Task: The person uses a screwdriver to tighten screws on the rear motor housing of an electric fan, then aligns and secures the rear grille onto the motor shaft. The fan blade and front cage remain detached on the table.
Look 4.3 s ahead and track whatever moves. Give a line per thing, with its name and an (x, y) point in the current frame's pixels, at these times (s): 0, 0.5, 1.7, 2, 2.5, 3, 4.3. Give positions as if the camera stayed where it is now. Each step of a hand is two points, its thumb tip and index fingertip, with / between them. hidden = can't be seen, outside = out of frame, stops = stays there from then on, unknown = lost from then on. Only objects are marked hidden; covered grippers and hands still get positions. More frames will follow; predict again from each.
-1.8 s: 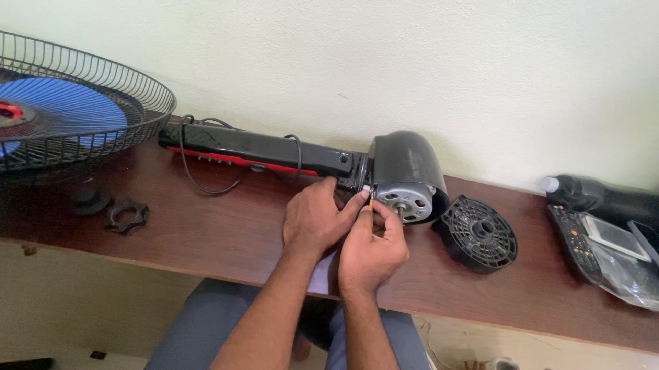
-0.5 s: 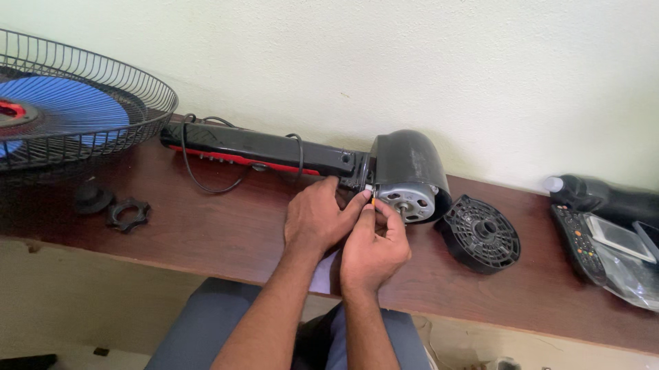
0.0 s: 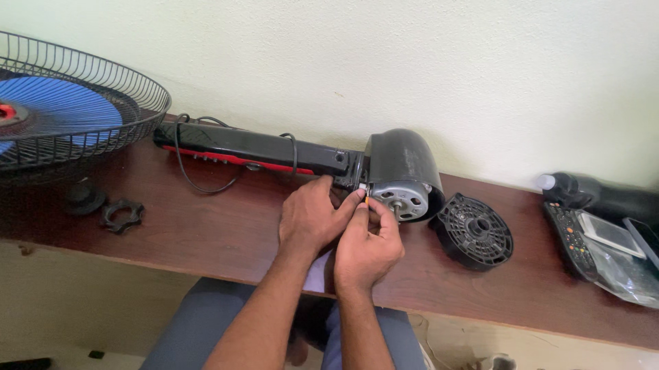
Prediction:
left hand: (361, 193)/(333, 200) (361, 193)/(332, 201) (360, 192)/(331, 201) (360, 191)/(332, 198) (354, 189)/(331, 198) (342, 184)/(330, 197) (343, 184)/(330, 197)

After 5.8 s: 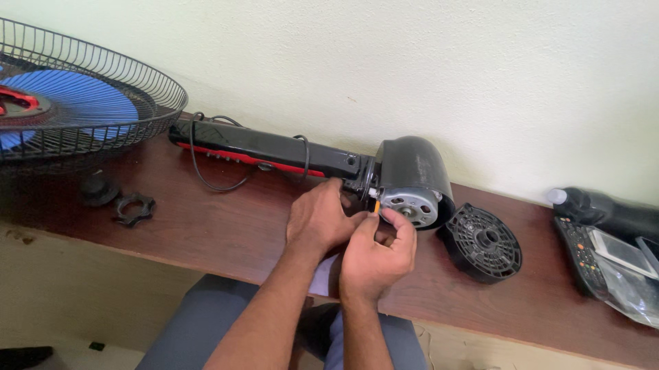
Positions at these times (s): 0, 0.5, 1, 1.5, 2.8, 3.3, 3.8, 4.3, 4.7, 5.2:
green and yellow screwdriver: (377, 210) (374, 227) (392, 225) (387, 222) (386, 226) (387, 223) (379, 224) (378, 224) (380, 224) (375, 221)
left hand: (368, 218)/(342, 201) (363, 221)/(343, 201) (363, 219)/(341, 197) (363, 219)/(341, 198) (365, 224)/(341, 204) (363, 221)/(342, 207) (349, 228)/(345, 218) (343, 223)/(341, 220) (341, 213)/(346, 211) (347, 205)/(336, 210)
right hand: (375, 216)/(386, 211) (370, 226)/(376, 216) (392, 221)/(406, 213) (385, 223)/(389, 213) (388, 221)/(394, 219) (392, 217)/(401, 220) (385, 212)/(393, 220) (384, 213)/(390, 219) (383, 215)/(389, 219) (377, 209)/(385, 220)

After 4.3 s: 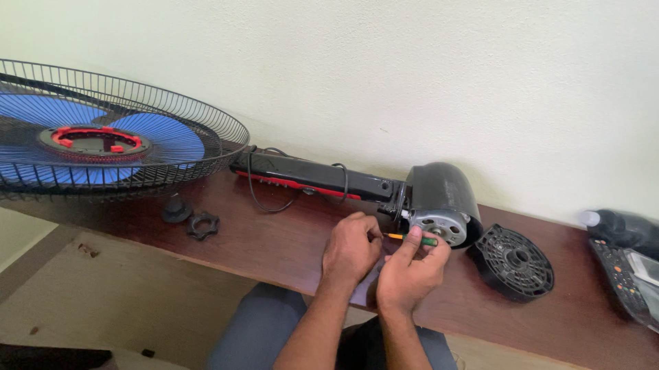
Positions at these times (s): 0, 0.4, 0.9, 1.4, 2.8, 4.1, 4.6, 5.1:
green and yellow screwdriver: (410, 238) (412, 238) (407, 236) (402, 231) (395, 229) (406, 233) (392, 227) (394, 223)
left hand: (377, 238)/(375, 235) (375, 228)/(380, 227) (381, 221)/(370, 226) (384, 225)/(374, 228) (371, 216)/(372, 211) (374, 225)/(374, 203) (375, 227)/(368, 208) (376, 224)/(372, 202)
right hand: (415, 228)/(421, 234) (415, 230)/(420, 235) (409, 225)/(417, 235) (395, 226)/(407, 231) (396, 230)/(404, 236) (401, 226)/(414, 233) (388, 232)/(398, 235) (389, 229)/(400, 235)

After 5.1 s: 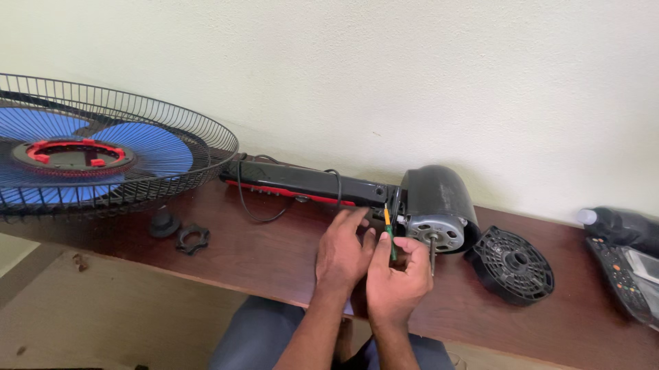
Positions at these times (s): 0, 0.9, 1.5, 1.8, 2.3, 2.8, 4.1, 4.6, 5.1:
green and yellow screwdriver: (389, 230) (393, 226) (397, 223) (395, 223) (395, 223) (391, 231) (416, 243) (486, 254) (468, 259)
left hand: (371, 231)/(366, 209) (375, 233)/(367, 209) (377, 236)/(369, 206) (381, 239)/(373, 207) (381, 242)/(374, 204) (379, 241)/(374, 207) (380, 242)/(370, 208) (382, 239)/(374, 229) (379, 240)/(376, 232)
right hand: (385, 237)/(395, 243) (393, 238)/(401, 231) (404, 233)/(405, 230) (395, 236)/(404, 226) (400, 236)/(401, 228) (387, 237)/(397, 233) (411, 242)/(424, 247) (482, 238)/(479, 246) (460, 261)/(474, 253)

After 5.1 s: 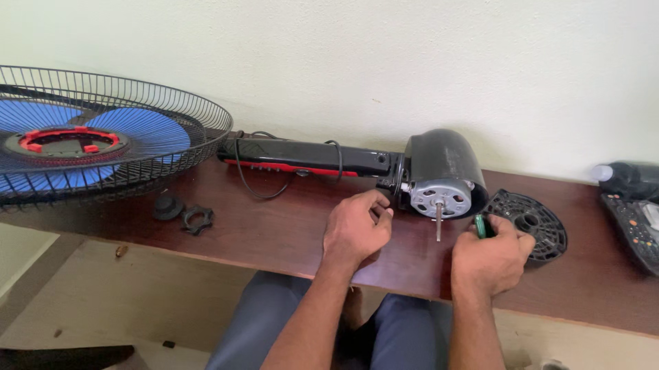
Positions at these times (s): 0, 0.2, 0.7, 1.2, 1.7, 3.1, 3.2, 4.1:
green and yellow screwdriver: (481, 227) (489, 230) (498, 233) (468, 227) (380, 242) (452, 242) (459, 244) (500, 259)
round black plastic motor grille: (526, 228) (520, 224) (521, 218) (515, 177) (409, 175) (418, 198) (422, 201) (454, 224)
left hand: (388, 213)/(384, 206) (387, 213)/(384, 206) (388, 213)/(385, 206) (389, 194)/(382, 200) (361, 179)/(367, 194) (393, 204)/(382, 187) (394, 207)/(383, 189) (424, 237)/(396, 211)
right hand: (472, 230)/(488, 220) (482, 232)/(491, 228) (493, 231)/(501, 226) (471, 216)/(474, 203) (387, 236)/(382, 214) (457, 213)/(463, 213) (465, 216)/(466, 221) (526, 235)/(484, 237)

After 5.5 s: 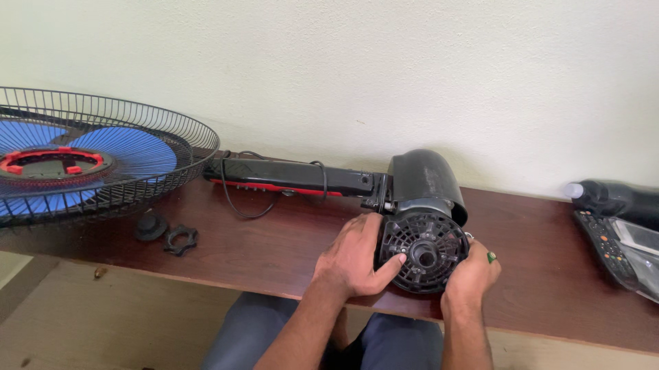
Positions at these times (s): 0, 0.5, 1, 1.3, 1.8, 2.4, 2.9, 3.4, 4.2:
green and yellow screwdriver: (490, 258) (487, 250) (487, 248) (482, 245) (484, 249) (487, 249) (479, 253) stops
round black plastic motor grille: (423, 250) (424, 247) (423, 245) (417, 243) (420, 245) (420, 236) (417, 235) (421, 239) (417, 229)
left hand: (400, 257)/(379, 225) (406, 253)/(378, 221) (401, 246)/(379, 221) (395, 243)/(373, 216) (406, 260)/(375, 205) (402, 251)/(375, 209) (396, 248)/(371, 207) (400, 257)/(371, 215) (402, 265)/(369, 192)
right hand: (472, 239)/(456, 232) (493, 225)/(457, 233) (486, 217)/(452, 234) (478, 212)/(453, 244) (470, 214)/(455, 248) (467, 210)/(449, 237) (451, 216)/(456, 234) (451, 225)/(458, 238) (437, 226)/(453, 219)

